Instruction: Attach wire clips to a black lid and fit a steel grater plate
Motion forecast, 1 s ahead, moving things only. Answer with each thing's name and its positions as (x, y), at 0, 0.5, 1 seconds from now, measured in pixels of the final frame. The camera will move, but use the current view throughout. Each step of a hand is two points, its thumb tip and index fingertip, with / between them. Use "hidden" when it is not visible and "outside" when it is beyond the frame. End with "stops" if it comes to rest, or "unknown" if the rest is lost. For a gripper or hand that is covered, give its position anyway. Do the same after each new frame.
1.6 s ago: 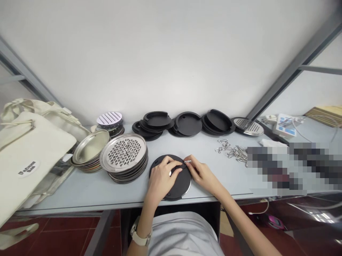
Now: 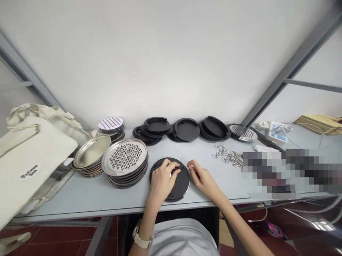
right hand: (191, 168)/(188, 169) (189, 166)/(187, 165) (184, 179)/(183, 165)

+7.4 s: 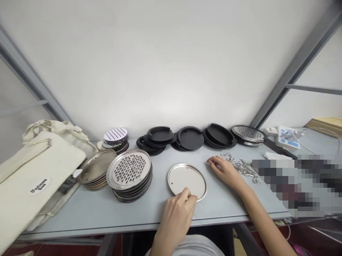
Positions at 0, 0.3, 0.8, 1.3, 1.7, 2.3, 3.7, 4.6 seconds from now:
white slotted round insert: (115, 134) (115, 134) (115, 134) (111, 128) (195, 191) (185, 178) (184, 182) (182, 180)
left hand: (193, 204)/(198, 204) (143, 140)/(144, 139) (109, 136)/(101, 139) (107, 121)/(103, 126) (186, 171)/(181, 170) (179, 180)/(176, 179) (172, 198)/(178, 193) (169, 200)/(179, 191)
right hand: (210, 162)/(207, 164) (211, 163)/(208, 165) (210, 162)/(207, 165) (210, 162)/(207, 165) (210, 162)/(207, 165) (210, 163)/(206, 165) (190, 180)/(183, 177) (197, 172)/(188, 167)

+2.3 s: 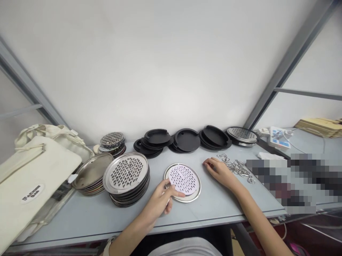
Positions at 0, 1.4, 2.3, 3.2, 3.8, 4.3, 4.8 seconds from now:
left hand: (177, 181)/(174, 181) (170, 200)/(176, 195) (167, 203)/(178, 193) (168, 205)/(183, 195) (167, 201)/(176, 186) (166, 201)/(174, 189) (166, 198)/(171, 191)
right hand: (207, 164)/(204, 166) (188, 182)/(181, 179) (194, 174)/(186, 169) (192, 176)/(184, 172) (191, 177)/(184, 171) (195, 175)/(187, 170) (192, 176)/(185, 171)

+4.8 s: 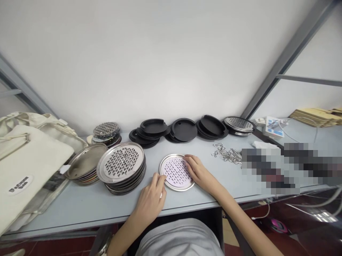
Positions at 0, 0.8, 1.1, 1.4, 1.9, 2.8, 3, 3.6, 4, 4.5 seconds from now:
perforated steel grater plate: (120, 162) (120, 162) (119, 163) (120, 163) (135, 153) (165, 131) (172, 153) (180, 170) stops
left hand: (162, 186)/(167, 179) (162, 189)/(167, 181) (161, 189)/(167, 178) (162, 190)/(168, 180) (162, 189)/(168, 180) (161, 187)/(164, 174) (161, 186)/(161, 171) (160, 186)/(163, 175) (159, 185)/(163, 176) (159, 185)/(162, 179)
right hand: (188, 165)/(181, 160) (170, 172)/(160, 166) (146, 165)/(138, 162) (149, 163)/(141, 165) unknown

